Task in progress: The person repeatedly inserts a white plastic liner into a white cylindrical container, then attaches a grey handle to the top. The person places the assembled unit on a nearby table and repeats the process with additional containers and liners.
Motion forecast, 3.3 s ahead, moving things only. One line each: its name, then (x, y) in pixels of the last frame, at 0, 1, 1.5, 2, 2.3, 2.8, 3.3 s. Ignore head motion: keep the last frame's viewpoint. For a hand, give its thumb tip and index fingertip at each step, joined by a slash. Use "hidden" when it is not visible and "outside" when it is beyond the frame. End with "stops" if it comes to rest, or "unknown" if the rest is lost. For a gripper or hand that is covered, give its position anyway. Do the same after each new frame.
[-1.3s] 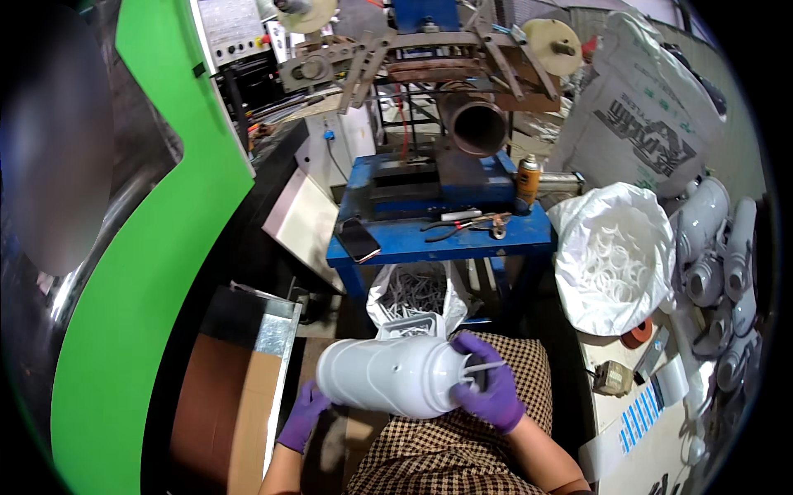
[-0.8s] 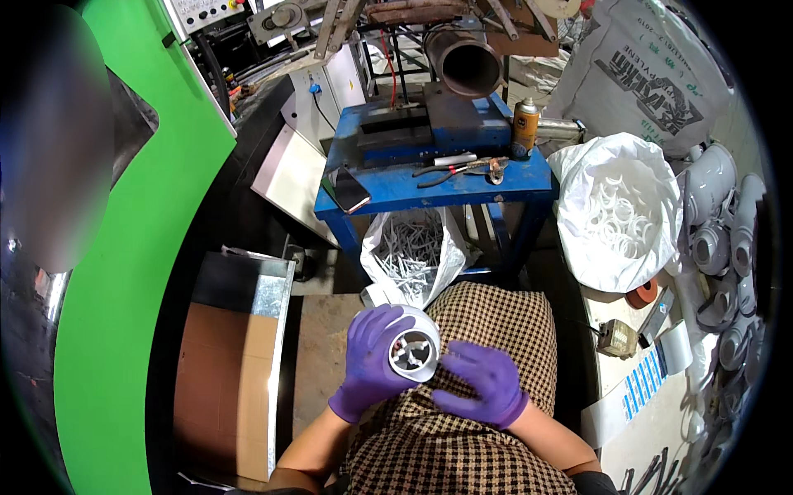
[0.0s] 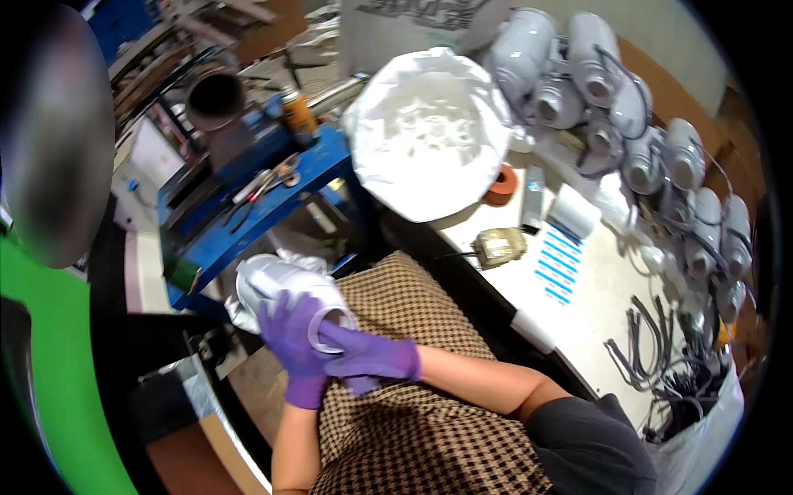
white cylindrical container: (291, 297) (363, 312) (358, 319) (259, 374) (280, 379) (269, 372) (271, 367)
white plastic ring liner: hidden hidden hidden (422, 152) (422, 147) (312, 376) hidden
left hand: (336, 321)/(322, 304) (399, 410)/(421, 411) (395, 415)/(418, 406) (306, 398)/(263, 388) (309, 388)/(275, 375) (325, 371)/(300, 348) (339, 372)/(318, 340)
right hand: (330, 382)/(311, 345) (516, 291)/(517, 286) (343, 250)/(351, 228) (418, 153)/(428, 152) (418, 156)/(425, 157) (332, 382)/(314, 380) (345, 373)/(333, 370)

